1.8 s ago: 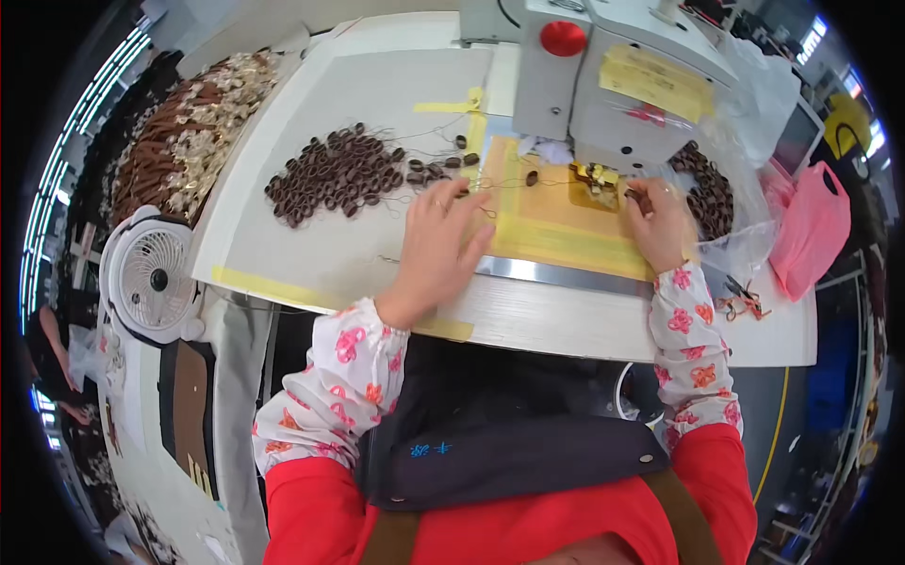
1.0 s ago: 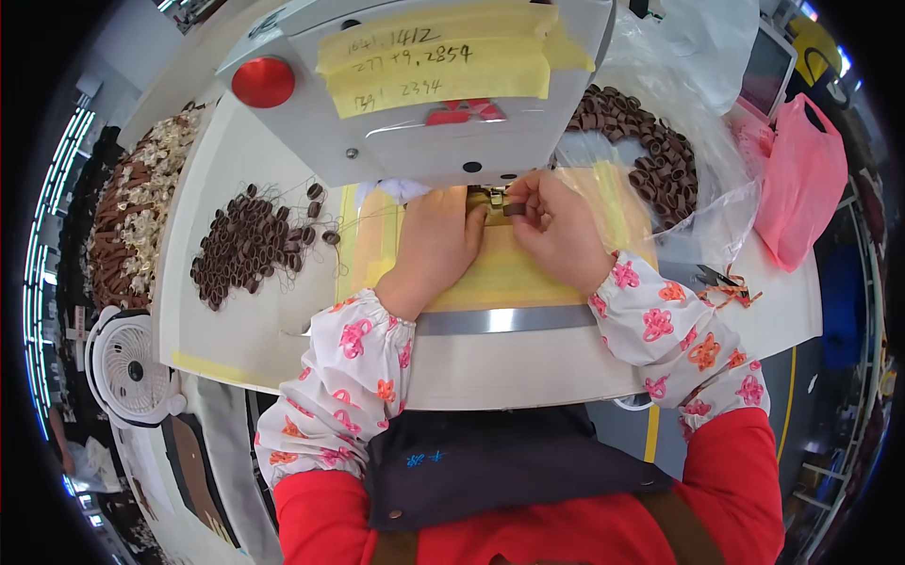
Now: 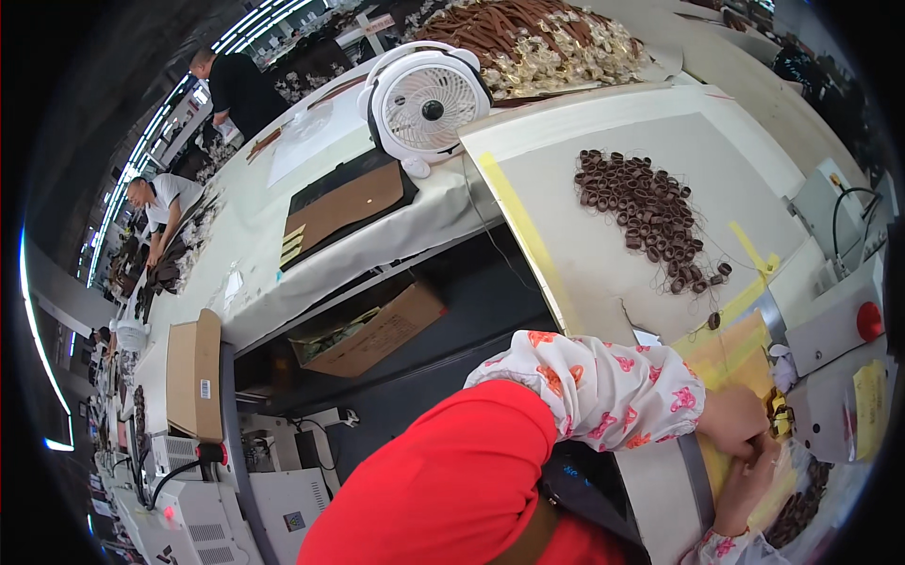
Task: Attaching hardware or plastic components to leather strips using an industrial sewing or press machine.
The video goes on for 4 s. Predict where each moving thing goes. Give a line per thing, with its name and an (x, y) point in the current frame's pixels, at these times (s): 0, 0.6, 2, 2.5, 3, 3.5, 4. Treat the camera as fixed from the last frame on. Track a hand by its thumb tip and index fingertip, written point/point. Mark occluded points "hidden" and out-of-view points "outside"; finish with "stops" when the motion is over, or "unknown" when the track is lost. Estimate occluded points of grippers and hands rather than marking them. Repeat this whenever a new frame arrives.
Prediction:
left hand: (747, 455)/(739, 444) (742, 438)/(741, 432) (756, 414)/(751, 398) (757, 413)/(751, 396) (757, 412)/(749, 394) (733, 459)/(739, 460) (749, 426)/(755, 423)
right hand: (747, 455)/(762, 434) (740, 453)/(755, 437) (767, 433)/(770, 441) (766, 426)/(768, 435) (767, 430)/(768, 440) (757, 442)/(754, 442) (760, 444)/(756, 446)

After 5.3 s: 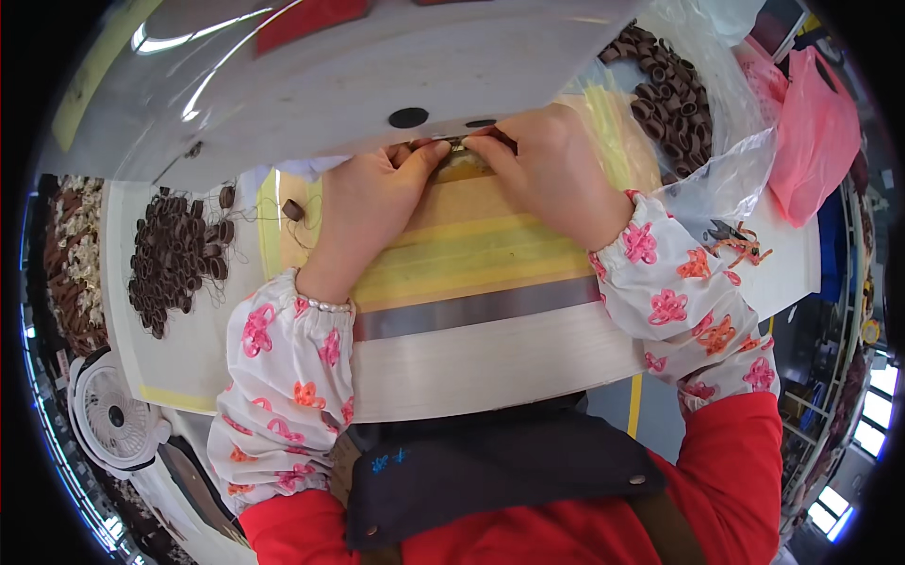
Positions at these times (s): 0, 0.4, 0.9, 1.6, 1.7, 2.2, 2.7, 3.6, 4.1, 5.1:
brown leather loop: (293, 210) (293, 210) (293, 210) (275, 232) (281, 224) (251, 227) stops
brown leather loop: (455, 144) (451, 142) (459, 142) (334, 205) (287, 232) stops
brown leather loop: hidden hidden hidden hidden (607, 42) (486, 157) (467, 171) (456, 186) (457, 156) (457, 142)
left hand: (441, 147)/(420, 169) (439, 145)/(419, 156) (442, 144)/(423, 155) (310, 203)/(303, 222) (324, 196)/(314, 200) (424, 156)/(406, 146) (461, 201)/(441, 198) (448, 183)/(437, 188) (442, 158)/(431, 146) (447, 147)/(422, 145)
right hand: (480, 142)/(491, 137) (475, 137)/(488, 132) (474, 136)/(482, 128) (619, 53)/(602, 39) (625, 54)/(612, 41) (490, 168)/(471, 151) (479, 182)/(459, 160) (463, 198)/(463, 175) (477, 162)/(479, 150) (487, 138)/(491, 135)

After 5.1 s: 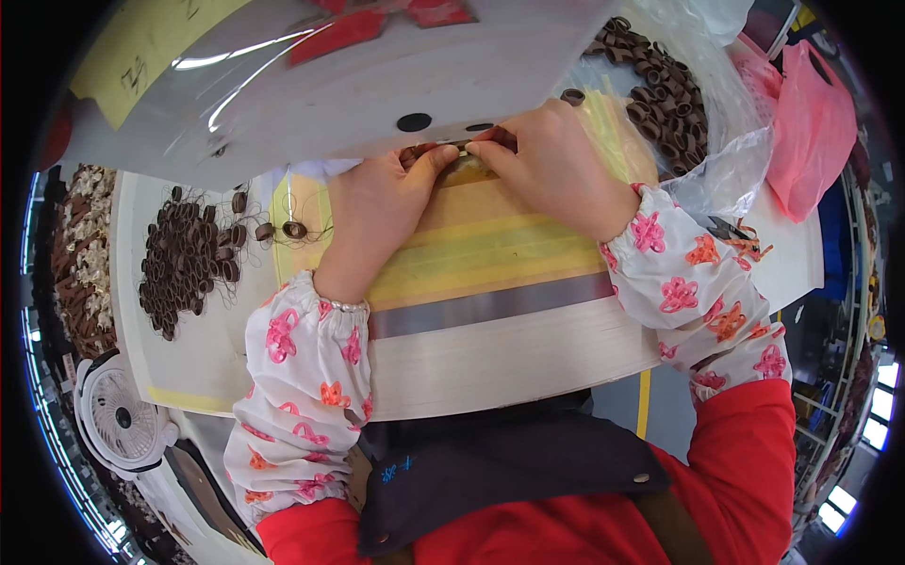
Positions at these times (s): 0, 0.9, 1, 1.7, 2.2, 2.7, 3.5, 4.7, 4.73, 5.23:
brown leather loop: (462, 148) (460, 142) (460, 139) (470, 172) (478, 202) (462, 162) (465, 149) (454, 144) (455, 144) (454, 152)
left hand: (453, 153)/(430, 152) (446, 149)/(432, 157) (450, 148)/(432, 155) (488, 235)/(496, 220) (441, 183)/(435, 179) (451, 166)/(441, 160) (456, 152)/(436, 165) (442, 151)/(428, 157) (446, 151)/(432, 157) (446, 176)/(425, 186)
right hand: (491, 144)/(495, 141) (480, 145)/(494, 143) (478, 140)/(491, 139) (476, 191)/(476, 201) (483, 216)/(485, 208) (474, 158)/(480, 142) (489, 145)/(495, 141) (482, 143)/(492, 135) (483, 144)/(494, 136) (541, 103)/(543, 91)

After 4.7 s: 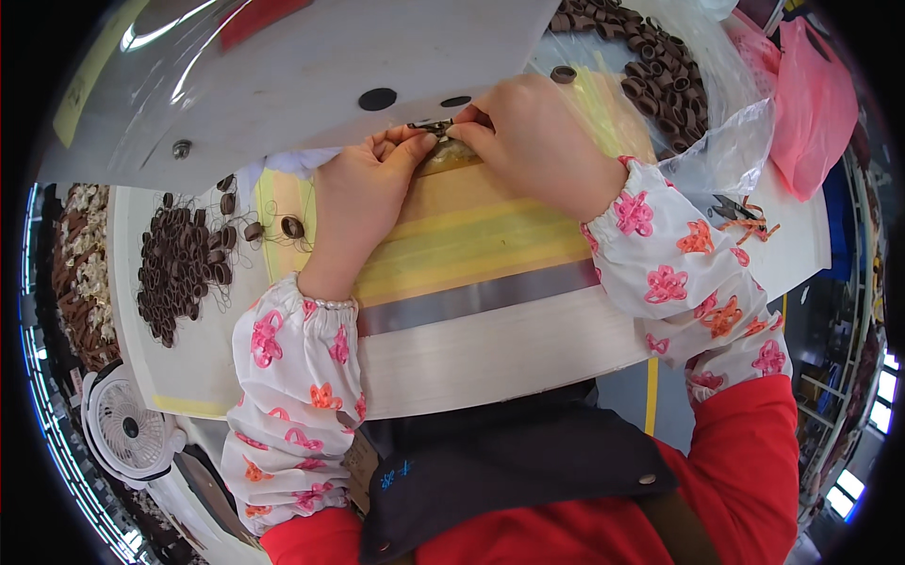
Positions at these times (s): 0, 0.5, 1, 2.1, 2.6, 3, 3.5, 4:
brown leather loop: (293, 227) (293, 227) (272, 242) (266, 217) stops
brown leather loop: (440, 129) (439, 137) (330, 196) (295, 229) stops
brown leather loop: (563, 75) (568, 72) (572, 70) hidden (448, 142) (449, 131) stops
left hand: (432, 136)/(419, 144) (432, 162)/(411, 174) (308, 212)/(305, 181) (452, 177)/(443, 167) (443, 153)/(429, 145) (436, 136)/(425, 139) (440, 132)/(422, 137) (428, 137)/(410, 142)
right hand: (470, 126)/(481, 118) (529, 81)/(530, 68) (562, 75)/(552, 58) (474, 177)/(451, 168) (465, 143)/(469, 127) (465, 129)/(467, 117) (469, 125)/(482, 119) (463, 127)/(482, 123)

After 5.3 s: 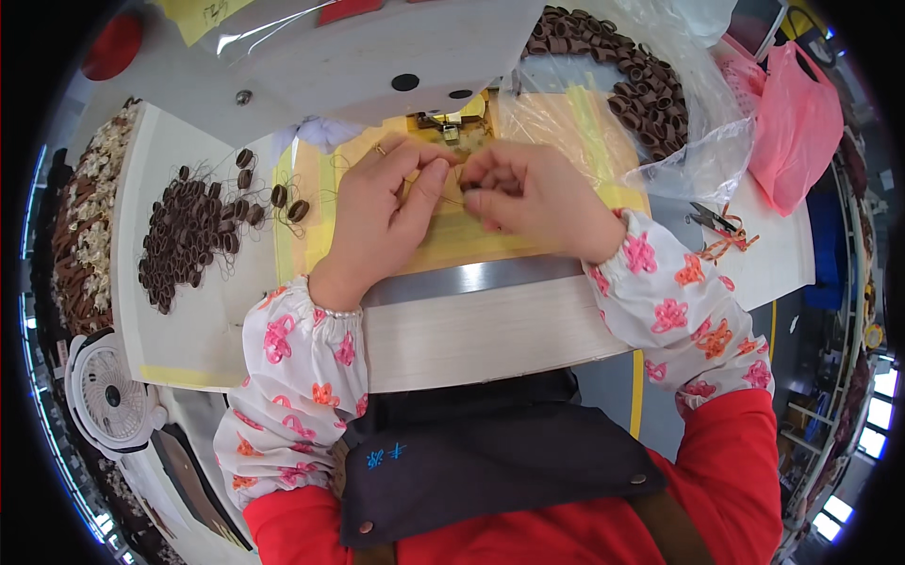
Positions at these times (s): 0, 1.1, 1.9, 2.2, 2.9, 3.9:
brown leather loop: (471, 188) (453, 137) (452, 136) (451, 136) (447, 137) hidden
left hand: (448, 165)/(455, 157) (442, 142)/(427, 149) (444, 142)/(423, 149) (443, 139)/(423, 151) (435, 141)/(417, 151) (390, 178)/(384, 145)
right hand: (470, 205)/(466, 193) (473, 134)/(479, 130) (474, 135)/(487, 125) (472, 134)/(487, 127) (469, 136)/(479, 129) (564, 30)/(562, 18)

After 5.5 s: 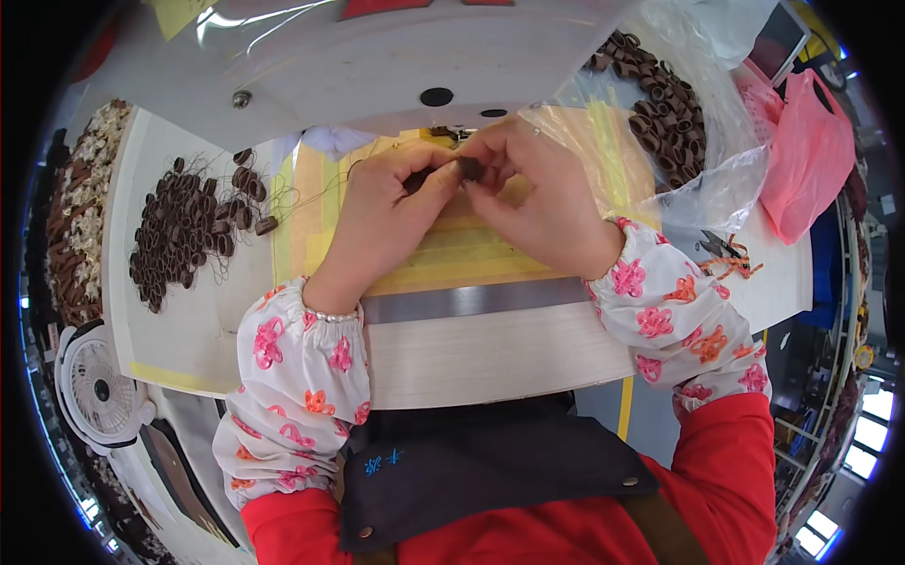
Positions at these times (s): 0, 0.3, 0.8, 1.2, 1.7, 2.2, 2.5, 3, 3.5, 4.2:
brown leather loop: (468, 168) (459, 212) (475, 198) (478, 189) (467, 150) (466, 141) (466, 143) (463, 140) (465, 136) (478, 288)
left hand: (451, 177)/(454, 177) (442, 205)/(446, 200) (474, 200)/(459, 194) (470, 191)/(454, 190) (458, 152)/(443, 148) (455, 143)/(438, 147) (456, 146)/(434, 149) (449, 148)/(426, 155) (452, 144)/(426, 147) (472, 192)/(477, 184)
right hand: (475, 188)/(468, 155) (483, 211)/(469, 205) (479, 204)/(472, 180) (477, 199)/(474, 173) (483, 153)/(488, 142) (481, 142)/(488, 134) (488, 143)/(501, 139) (482, 141)/(500, 141) (483, 140)/(499, 137) (483, 282)/(481, 263)

